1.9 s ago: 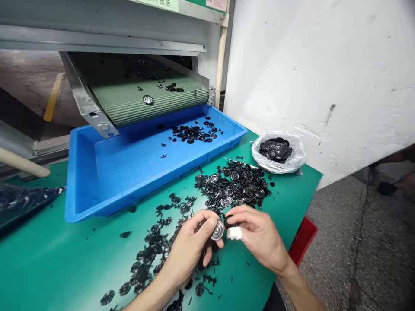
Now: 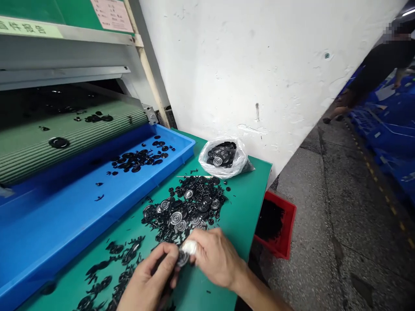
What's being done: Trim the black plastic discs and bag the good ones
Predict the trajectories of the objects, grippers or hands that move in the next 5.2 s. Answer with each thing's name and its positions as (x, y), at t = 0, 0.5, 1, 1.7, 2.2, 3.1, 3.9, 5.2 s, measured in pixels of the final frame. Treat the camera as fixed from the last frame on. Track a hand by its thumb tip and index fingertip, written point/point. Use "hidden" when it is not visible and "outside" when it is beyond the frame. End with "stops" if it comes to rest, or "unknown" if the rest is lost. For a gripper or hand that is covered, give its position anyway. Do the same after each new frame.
stack of black discs: hidden hidden hidden (163, 269) (154, 285) hidden (150, 280) (170, 271)
left hand: (183, 240)/(178, 260) (219, 160)/(221, 160) (217, 155)/(221, 159) (164, 247)/(172, 251) (159, 262)/(166, 269) (161, 266)/(175, 265) (150, 253)/(163, 255) (170, 263)/(178, 262)
right hand: (199, 237)/(190, 245) (228, 213)/(218, 214) (228, 216)/(212, 203) (216, 211)/(202, 204) (209, 221)/(194, 221) (184, 272)/(156, 271) (212, 224)/(201, 219) (199, 236)/(187, 240)

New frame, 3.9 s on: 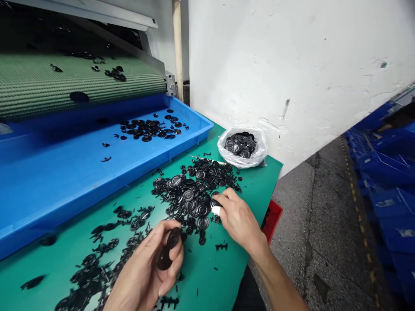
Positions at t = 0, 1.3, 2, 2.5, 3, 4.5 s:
stack of black discs: (169, 248) (187, 243) (187, 251) (188, 256) (158, 253) (164, 248)
left hand: (170, 222)/(179, 226) (190, 235)/(192, 236) (189, 239)/(188, 261) (188, 238)/(189, 264) (173, 220)/(175, 237) (177, 221)/(183, 222)
right hand: (224, 208)/(213, 201) (213, 216)/(201, 218) (193, 251)/(181, 247) (196, 233)/(197, 244) (216, 202)/(206, 196) (214, 206)/(198, 205)

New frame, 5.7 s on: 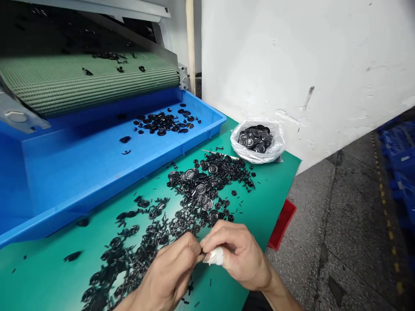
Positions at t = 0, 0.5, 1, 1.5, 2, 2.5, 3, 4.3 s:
stack of black discs: hidden (185, 223) (177, 245) (187, 238) (196, 231) (165, 239) hidden (170, 244)
black plastic disc: hidden hidden hidden hidden hidden (202, 200) (193, 226) hidden
left hand: (192, 254)/(198, 273) (183, 213)/(175, 232) (190, 213)/(192, 224) (204, 234)/(205, 251) (195, 226)/(196, 245) (176, 207)/(181, 218) (191, 216)/(193, 233) (186, 213)/(188, 222)
right hand: (207, 253)/(198, 257) (232, 218)/(214, 212) (227, 214)/(216, 214) (220, 242)/(206, 241) (209, 216)/(200, 221) (214, 200)/(206, 201) (210, 230)/(191, 226) (217, 208)/(209, 204)

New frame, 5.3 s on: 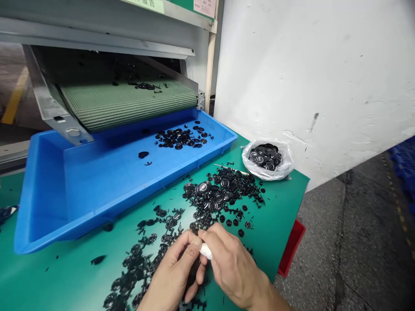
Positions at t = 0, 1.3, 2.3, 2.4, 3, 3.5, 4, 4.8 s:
stack of black discs: (194, 268) hidden (175, 246) (174, 247) (186, 251) (195, 253) (180, 251) hidden
left hand: (206, 235)/(205, 260) (204, 245)/(203, 261) (184, 220)/(191, 222) (185, 219)/(190, 223) (203, 228)/(195, 251) (201, 230)/(206, 231) (192, 218)/(194, 224) (204, 235)/(199, 265)
right hand: (209, 247)/(196, 247) (218, 238)/(207, 233) (222, 189)/(209, 188) (224, 190)/(212, 185) (211, 243)/(199, 224) (216, 217)/(201, 213) (223, 196)/(207, 190) (205, 248)/(197, 237)

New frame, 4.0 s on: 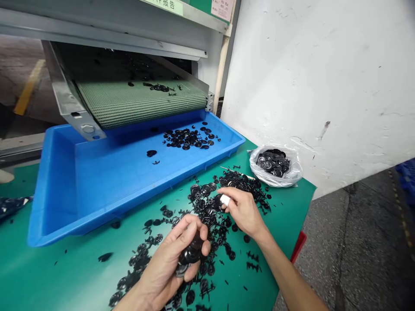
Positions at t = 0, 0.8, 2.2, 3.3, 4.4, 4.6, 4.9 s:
clear plastic bag of black discs: (276, 165) (276, 165) (276, 165) (277, 159) (284, 162) stops
stack of black discs: (190, 254) hidden (286, 152) hidden hidden hidden hidden
black plastic disc: hidden hidden hidden hidden (235, 241) (217, 264) (203, 254)
left hand: (202, 221)/(203, 228) (214, 240)/(208, 270) (295, 156)/(293, 150) (275, 143)/(270, 141) (237, 256)/(236, 256) (217, 266)/(218, 281) (196, 281)/(207, 302)
right hand: (230, 200)/(215, 193) (213, 252)/(205, 241) (242, 229)/(231, 225) unknown

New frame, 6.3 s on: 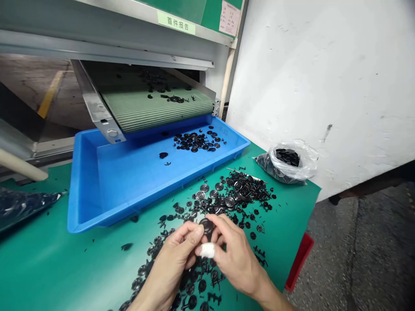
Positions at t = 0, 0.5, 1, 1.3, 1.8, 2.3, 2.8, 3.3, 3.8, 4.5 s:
black plastic disc: (206, 226) (202, 256) (173, 226) hidden hidden hidden hidden hidden hidden hidden
black plastic disc: hidden hidden hidden (205, 211) (200, 248) (183, 234) (188, 241) (190, 250) (185, 239) hidden
black plastic disc: hidden hidden hidden hidden hidden (196, 202) (204, 221) (203, 232) (193, 229) hidden
left hand: (204, 225)/(204, 243) (203, 236)/(198, 266) (179, 211)/(184, 210) (196, 220)/(199, 228) (198, 235)/(190, 258) (189, 217)/(190, 231) (198, 218)/(199, 230) (201, 223)/(200, 241) (195, 218)/(199, 222) (210, 235)/(209, 247)
right hand: (212, 236)/(201, 218) (204, 247)/(195, 255) (212, 187)/(202, 189) (210, 210)/(199, 205) (208, 254)/(203, 249) (205, 202)/(197, 200) (208, 221)/(199, 213) (207, 237)/(195, 229) (226, 190)/(216, 188) (207, 230)/(199, 226)

